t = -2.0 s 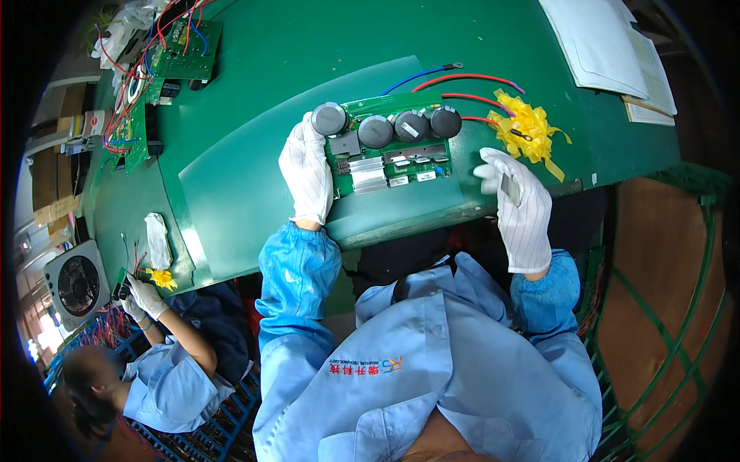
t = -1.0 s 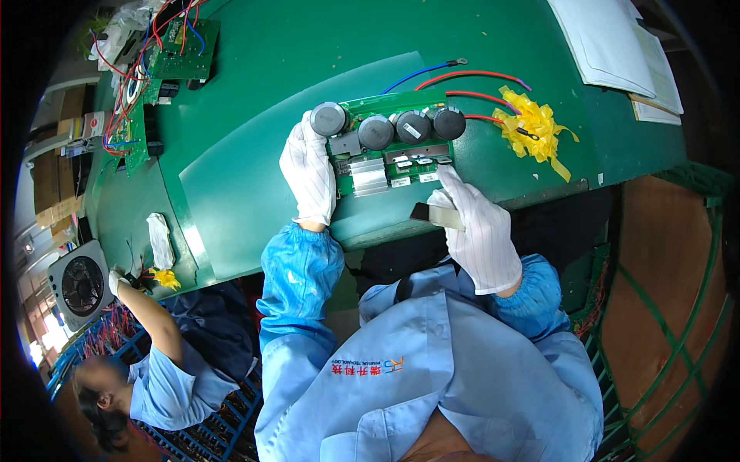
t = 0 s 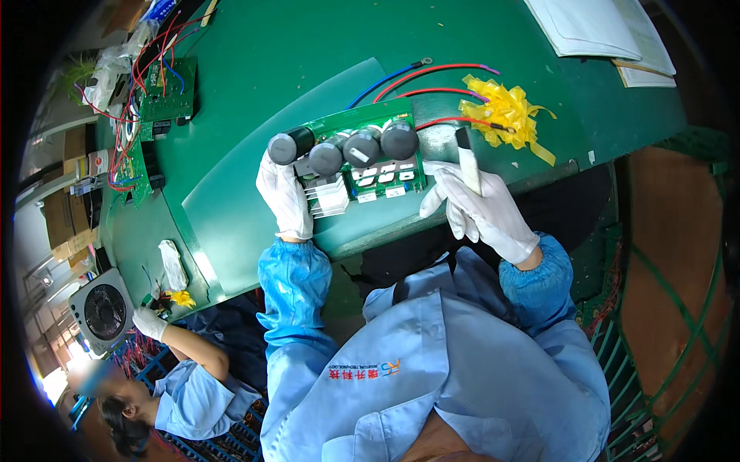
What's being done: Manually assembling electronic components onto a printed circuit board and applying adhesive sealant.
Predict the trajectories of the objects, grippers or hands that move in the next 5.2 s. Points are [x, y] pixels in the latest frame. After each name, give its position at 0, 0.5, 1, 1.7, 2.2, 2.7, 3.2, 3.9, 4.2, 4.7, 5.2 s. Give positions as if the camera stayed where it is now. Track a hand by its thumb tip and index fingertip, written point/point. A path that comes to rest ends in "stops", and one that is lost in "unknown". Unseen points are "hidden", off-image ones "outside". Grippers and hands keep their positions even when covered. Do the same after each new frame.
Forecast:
green circuit board with four large capacitors and wires: [356, 156] [349, 163] [353, 172] [370, 168] stops
small flat brush with pale handle and black bristles: [468, 165] [488, 191] [492, 223] [460, 206] [442, 197] [439, 196] [445, 190] [440, 189] [440, 190] [443, 191] [437, 188]
left hand: [281, 150]/[287, 140] [281, 152]/[289, 149] [304, 153]/[308, 143] [296, 143]/[305, 132] [291, 150]/[297, 136] [291, 152]/[290, 136] [289, 148]/[297, 136] [291, 150]/[295, 136] [288, 148]/[295, 136] [288, 148]/[297, 136] [292, 150]/[300, 140]
right hand: [444, 177]/[427, 170] [446, 199]/[421, 184] [445, 227]/[410, 204] [455, 217]/[448, 192] [460, 203]/[450, 180] [466, 200]/[446, 181] [467, 199]/[451, 177] [469, 193]/[446, 177] [464, 192]/[446, 178] [471, 197]/[448, 177] [462, 192]/[444, 176]

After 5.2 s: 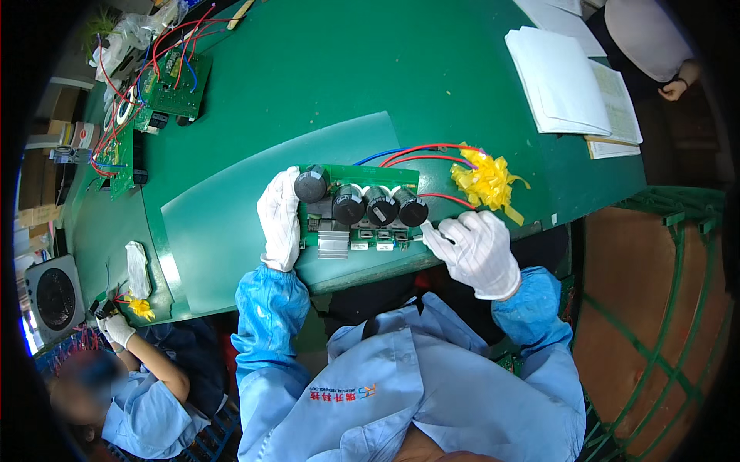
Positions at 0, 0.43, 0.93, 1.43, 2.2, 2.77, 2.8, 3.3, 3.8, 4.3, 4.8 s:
green circuit board with four large capacitors and wires: [360, 210] [360, 206] [360, 206] [359, 206] [361, 203] [362, 202] [362, 202] [364, 200] [361, 196] [360, 190] [365, 189]
small flat brush with pale handle and black bristles: [421, 238] [425, 244] [423, 241] [423, 242] [427, 241] [412, 280] [409, 279] [420, 264] [419, 268] [403, 254] [388, 260]
right hand: [441, 243]/[429, 228] [446, 251]/[432, 230] [443, 248]/[430, 229] [440, 244]/[432, 228] [438, 247]/[433, 228] [402, 281]/[410, 242] [400, 277]/[407, 242] [418, 247]/[431, 246] [411, 264]/[419, 249] [401, 274]/[408, 248] [389, 275]/[393, 251]

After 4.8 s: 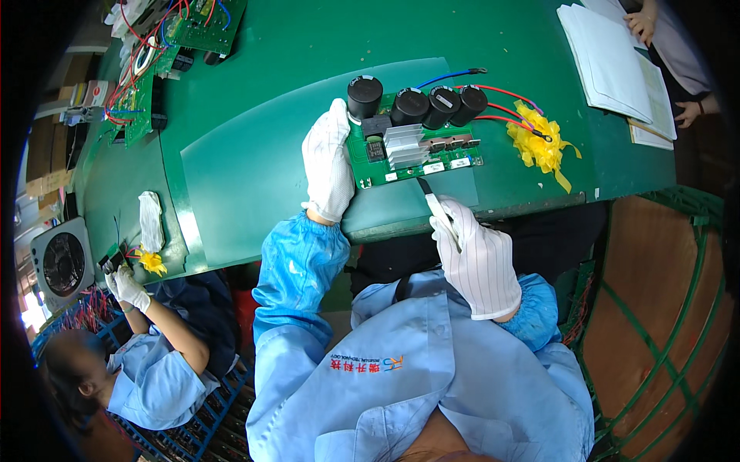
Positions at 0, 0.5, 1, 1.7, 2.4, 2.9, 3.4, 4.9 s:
small flat brush with pale handle and black bristles: [438, 211] [440, 201] [437, 199] [433, 192] [442, 198] [441, 193] [447, 183] [438, 181]
left hand: [342, 124]/[345, 103] [341, 118]/[352, 113] [345, 124]/[351, 109] [349, 122]/[351, 113] [345, 118]/[353, 111] [341, 112]/[355, 112] [341, 110]/[356, 116] [348, 126]/[352, 102]
right hand: [438, 229]/[444, 202] [438, 220]/[449, 185] [434, 219]/[447, 182] [427, 209]/[435, 181] [436, 218]/[439, 190] [452, 209]/[453, 186] [467, 198]/[464, 176] [473, 194]/[470, 175]

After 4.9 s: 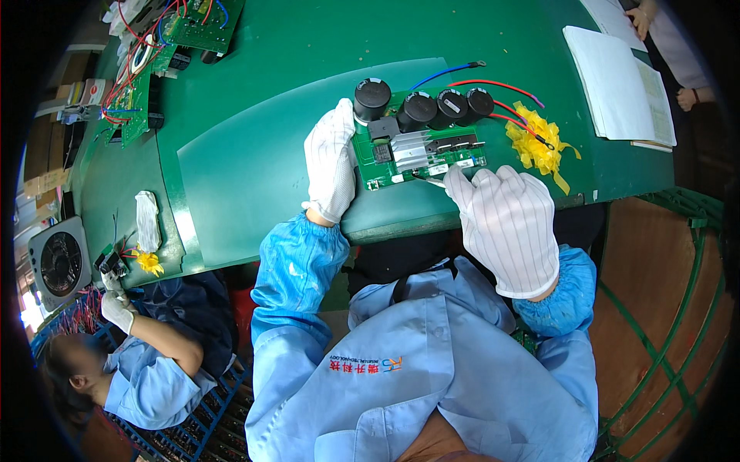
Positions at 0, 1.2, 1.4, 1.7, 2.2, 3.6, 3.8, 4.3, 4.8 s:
green circuit board with four large capacitors and wires: [417, 136] [417, 136] [418, 137] [418, 137] [418, 136] [414, 146] [420, 139] [409, 91] [391, 79]
small flat brush with pale handle and black bristles: [437, 182] [437, 181] [436, 182] [434, 184] [440, 182] [428, 217] [523, 165] [517, 85] [492, 47]
left hand: [346, 126]/[350, 102] [349, 117]/[354, 105] [348, 125]/[351, 100] [347, 124]/[350, 102] [348, 112]/[357, 107] [349, 120]/[353, 108] [349, 108]/[356, 113] [332, 39]/[364, 42] [316, 38]/[344, 38]
right hand: [471, 195]/[469, 177] [469, 191]/[469, 176] [467, 192]/[469, 175] [467, 192]/[468, 176] [474, 192]/[473, 177] [421, 228]/[416, 214] [488, 171]/[481, 148] [495, 80]/[480, 58] [462, 71]/[446, 31]

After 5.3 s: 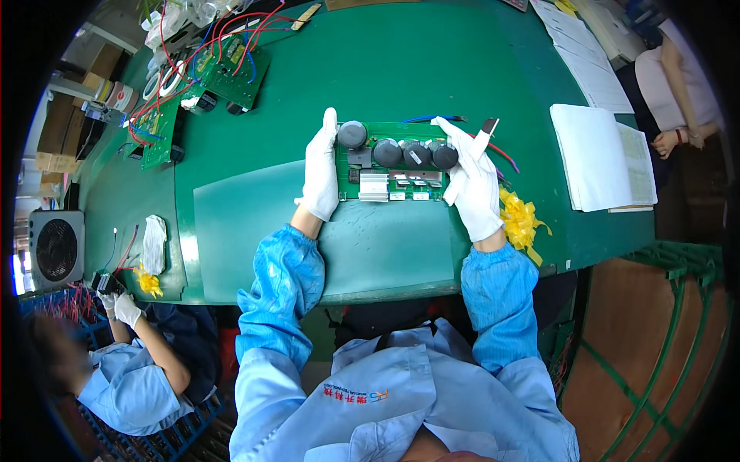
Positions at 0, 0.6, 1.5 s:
left hand: [328, 112]/[349, 133] [329, 116]/[352, 125] [328, 130]/[345, 129]
right hand: [455, 166]/[446, 125] [463, 151]/[449, 132] [462, 154]/[455, 134]

